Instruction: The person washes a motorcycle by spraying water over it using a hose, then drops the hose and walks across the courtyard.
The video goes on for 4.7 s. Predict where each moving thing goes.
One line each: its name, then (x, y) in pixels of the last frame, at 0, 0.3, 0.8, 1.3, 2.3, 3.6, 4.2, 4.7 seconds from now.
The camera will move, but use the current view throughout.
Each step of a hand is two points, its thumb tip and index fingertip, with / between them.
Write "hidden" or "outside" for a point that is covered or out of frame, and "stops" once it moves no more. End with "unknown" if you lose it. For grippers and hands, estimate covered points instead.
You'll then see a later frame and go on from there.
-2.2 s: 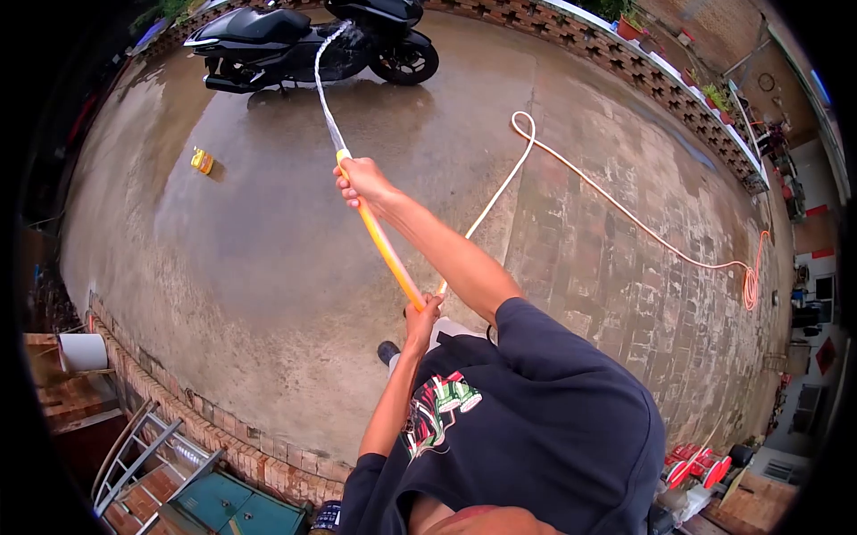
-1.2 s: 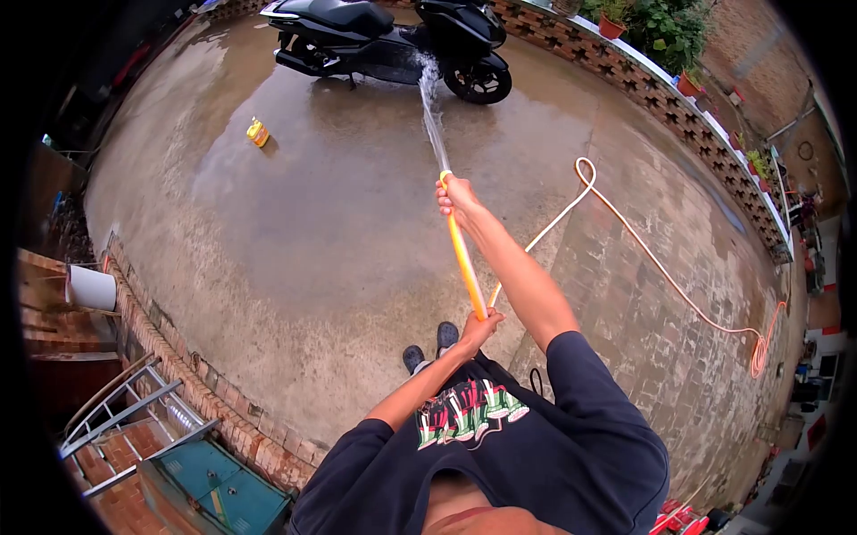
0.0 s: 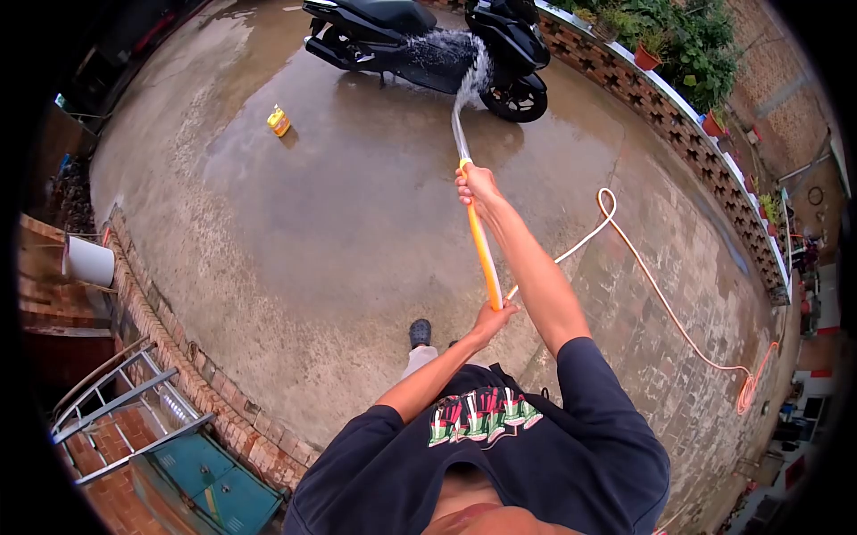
orange and white garden hose: (483, 254) (466, 236) (449, 219) (442, 209) (472, 197) (472, 189) stops
left hand: (517, 305)/(508, 313) (503, 289)/(495, 297) (491, 269)/(481, 279) (490, 248)/(487, 260) (517, 246)/(506, 259) (520, 239)/(509, 252) stops
right hand: (473, 164)/(466, 170) (456, 149)/(449, 154) (425, 132)/(420, 138) (404, 117)/(399, 125) (427, 101)/(424, 111) (416, 98)/(414, 109) stops

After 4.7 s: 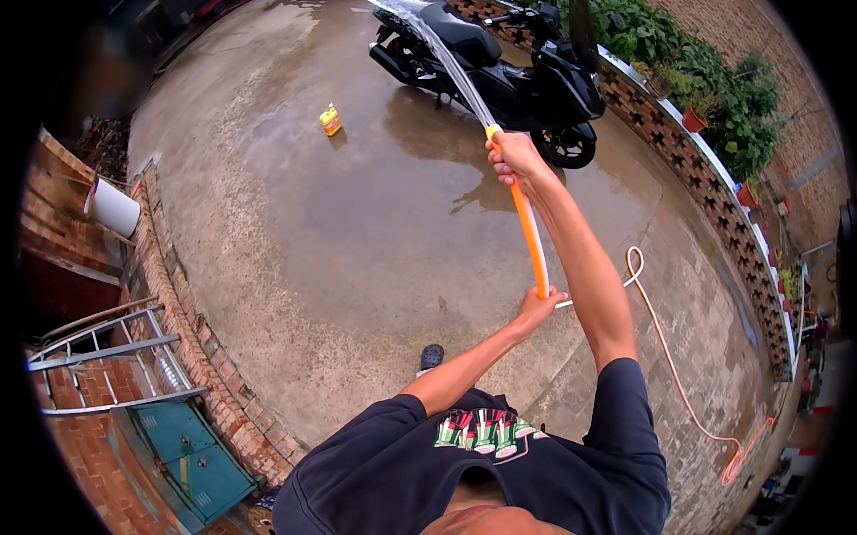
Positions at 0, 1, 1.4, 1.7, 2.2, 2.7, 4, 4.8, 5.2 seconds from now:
orange and white garden hose: (532, 241) (510, 296) (498, 310) (491, 312) (480, 297) (471, 274) (463, 263) (449, 257) (448, 242)
left hand: (565, 292)/(553, 305) (536, 335)/(526, 341) (522, 342)/(513, 348) (518, 343)/(510, 350) (511, 326)/(506, 336) (503, 303)/(499, 311) (497, 292)/(496, 299) (482, 287)/(480, 292) (484, 273)/(480, 281)
right hand: (497, 138)/(492, 148) (492, 224)/(489, 231) (487, 238)/(483, 245) (480, 240)/(475, 248) (464, 225)/(460, 232) (451, 201)/(447, 209) (440, 192)/(437, 202) (429, 186)/(424, 196) (420, 172)/(417, 181)

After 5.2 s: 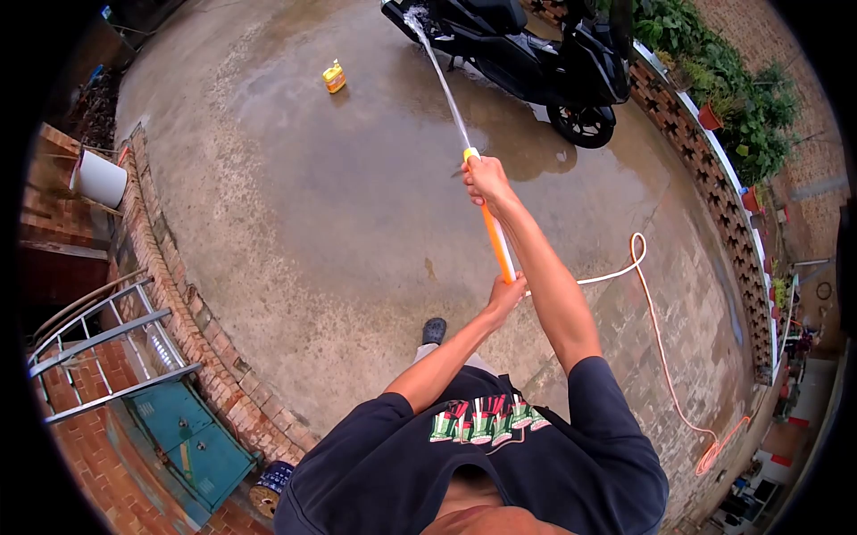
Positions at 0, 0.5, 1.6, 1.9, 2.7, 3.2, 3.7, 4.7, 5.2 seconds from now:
orange and white garden hose: (498, 243) (559, 203) (524, 30) (498, 6) (491, 3) (491, 2) outside (486, 15) (468, 20)
left hand: (529, 277)/(525, 286) (580, 240)/(571, 247) (550, 43)/(551, 45) (521, 15)/(524, 18) (513, 10)/(517, 14) (512, 9)/(516, 12) (510, 4)/(514, 7) (506, 21)/(510, 24) (487, 24)/(487, 25)
right hand: (473, 161)/(469, 171) (533, 127)/(530, 133) (498, 8)/(498, 12) outside outside outside outside (463, 0)/(463, 4) (450, 7)/(449, 10)

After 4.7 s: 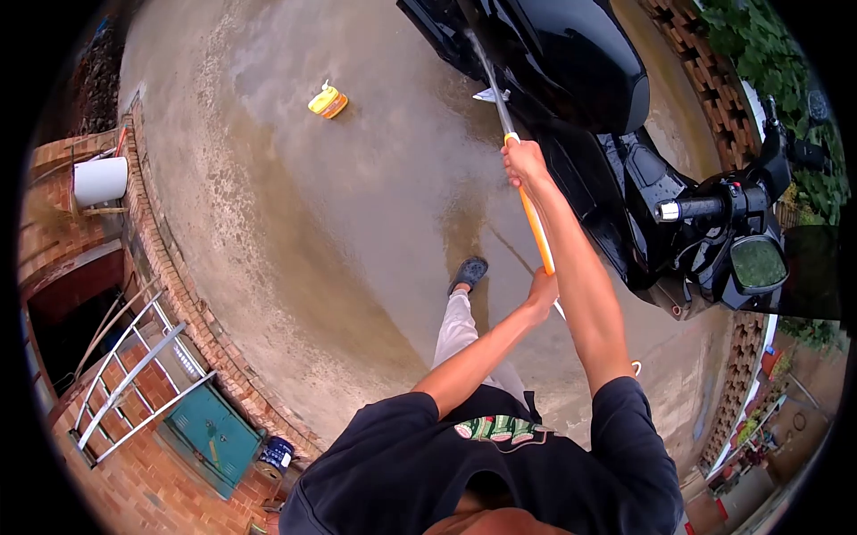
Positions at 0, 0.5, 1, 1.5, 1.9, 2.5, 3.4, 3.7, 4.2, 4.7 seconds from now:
orange and white garden hose: (538, 231) (492, 241) (452, 229) (433, 235) (431, 264) (381, 333) (281, 308) (288, 298) (301, 306) (349, 317)
left hand: (571, 266)/(576, 272) (523, 275)/(519, 286) (478, 257)/(474, 270) (453, 260)/(450, 274) (455, 290)/(453, 300) (398, 360)/(396, 367) (288, 328)/(284, 330) (296, 319)/(291, 323) (304, 327)/(294, 334) (322, 261)/(325, 277)
right hand: (511, 139)/(506, 155) (473, 154)/(468, 164) (440, 149)/(434, 157) (425, 160)/(419, 167) (426, 186)/(421, 193) (376, 276)/(373, 278) (288, 272)/(286, 273) (304, 263)/(301, 264) (335, 336)/(348, 340) (399, 369)/(398, 368)

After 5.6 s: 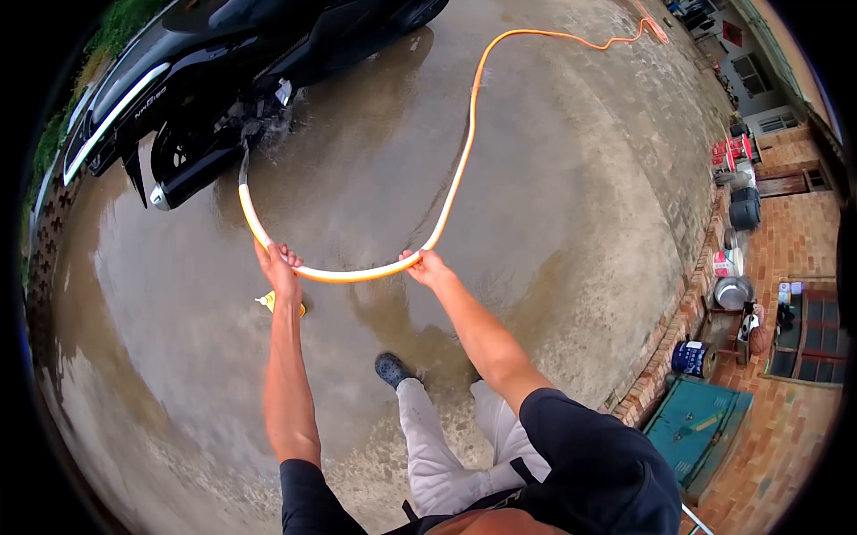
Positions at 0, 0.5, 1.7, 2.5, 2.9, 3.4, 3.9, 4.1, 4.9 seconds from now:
orange and white garden hose: (351, 276) (348, 289) (370, 259) (335, 265) (325, 270) (310, 274) (314, 269) (315, 270) (304, 275)
left hand: (275, 240)/(268, 230) (359, 294)/(346, 284) (378, 268)/(385, 263) (344, 274)/(353, 271) (331, 279)/(341, 276) (317, 283)/(328, 278) (321, 280)/(329, 276) (322, 280)/(330, 276) (312, 285)/(319, 280)
right hand: (419, 249)/(414, 249) (346, 257)/(341, 264) (348, 228)/(346, 237) (312, 232)/(311, 241) (304, 237)/(302, 245) (286, 250)/(286, 257) (291, 245)/(290, 252) (291, 247)/(290, 252) (279, 253)/(278, 257)

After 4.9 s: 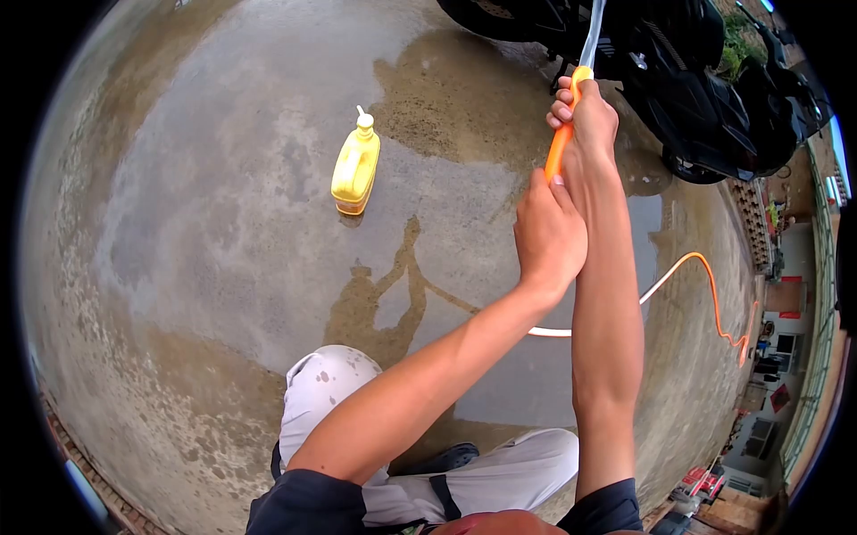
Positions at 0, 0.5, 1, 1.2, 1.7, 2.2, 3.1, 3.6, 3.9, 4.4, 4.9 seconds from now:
orange and white garden hose: (556, 152) (553, 151) (559, 156) (558, 158) (558, 167) (641, 221) (734, 210) (775, 151) (778, 168) (775, 177) (766, 171)
left hand: (559, 178)/(560, 192) (555, 174)/(558, 187) (566, 181)/(563, 189) (565, 184)/(564, 193) (566, 190)/(570, 197) (645, 245)/(644, 256) (739, 227)/(733, 235) (780, 169)/(773, 177) (783, 181)/(777, 189) (781, 192)/(775, 193) (771, 185)/(764, 188)
right hand: (582, 82)/(564, 82) (574, 77)/(555, 80) (580, 79)/(560, 84) (578, 82)/(558, 86) (569, 83)/(551, 90) (653, 144)/(640, 149) (732, 156)/(726, 160) (763, 94)/(763, 100) (770, 115)/(769, 122) (768, 125)/(767, 136) (761, 122)/(760, 133)

